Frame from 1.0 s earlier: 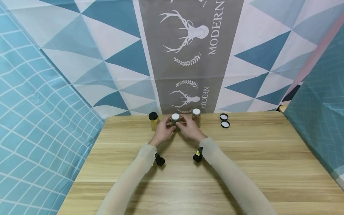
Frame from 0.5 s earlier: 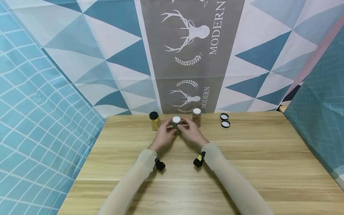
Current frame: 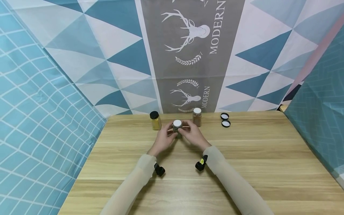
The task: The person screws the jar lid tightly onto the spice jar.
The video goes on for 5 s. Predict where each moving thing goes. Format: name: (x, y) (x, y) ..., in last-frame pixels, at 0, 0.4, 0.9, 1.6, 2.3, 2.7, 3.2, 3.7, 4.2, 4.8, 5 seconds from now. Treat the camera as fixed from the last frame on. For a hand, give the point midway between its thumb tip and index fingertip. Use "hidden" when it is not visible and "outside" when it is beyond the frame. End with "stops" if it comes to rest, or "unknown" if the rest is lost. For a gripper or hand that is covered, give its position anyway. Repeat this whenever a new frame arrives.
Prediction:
green spice jar: (177, 127) (177, 131) (179, 135) (181, 140) (183, 144) (184, 145) (185, 147) (185, 148) (186, 148) (187, 149) (188, 150)
left hand: (173, 128) (174, 132) (175, 137) (177, 144) (179, 148) (180, 150) (181, 152) (182, 152) (182, 153) stops
right hand: (176, 126) (176, 129) (176, 133) (179, 138) (181, 142) (182, 145) (183, 146) (184, 147) (185, 148) (186, 149) (187, 149)

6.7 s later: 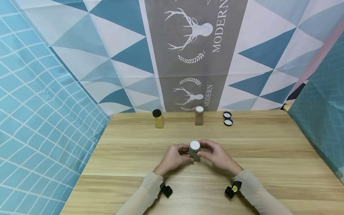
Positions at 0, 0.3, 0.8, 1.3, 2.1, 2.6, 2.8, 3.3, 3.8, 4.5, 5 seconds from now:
right hand: (194, 149) (194, 150) (196, 150) (197, 150) (197, 151) (197, 150) (197, 151) (197, 150) (203, 145) (229, 127) (230, 120)

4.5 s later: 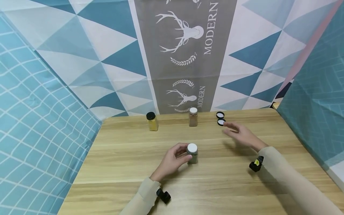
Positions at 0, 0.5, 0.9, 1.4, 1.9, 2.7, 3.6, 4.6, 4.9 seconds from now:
black jar lid with white liner: (221, 122) (221, 122) (221, 122) (221, 123) (221, 124) (221, 126) (218, 133) (210, 139) (208, 142)
right hand: (223, 127) (223, 120) (220, 122) (218, 123) (219, 124) (219, 126) (217, 134) (209, 141) (206, 143)

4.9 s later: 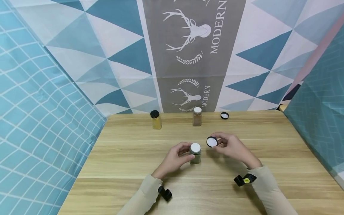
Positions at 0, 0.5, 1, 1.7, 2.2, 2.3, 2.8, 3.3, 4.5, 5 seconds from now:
black jar lid with white liner: (212, 142) (208, 145) (206, 146) (206, 145) (203, 143) (202, 143) (196, 146) stops
right hand: (210, 143) (206, 147) (205, 148) (204, 147) (200, 146) (198, 146) (193, 149) (193, 150) (193, 149) (196, 148)

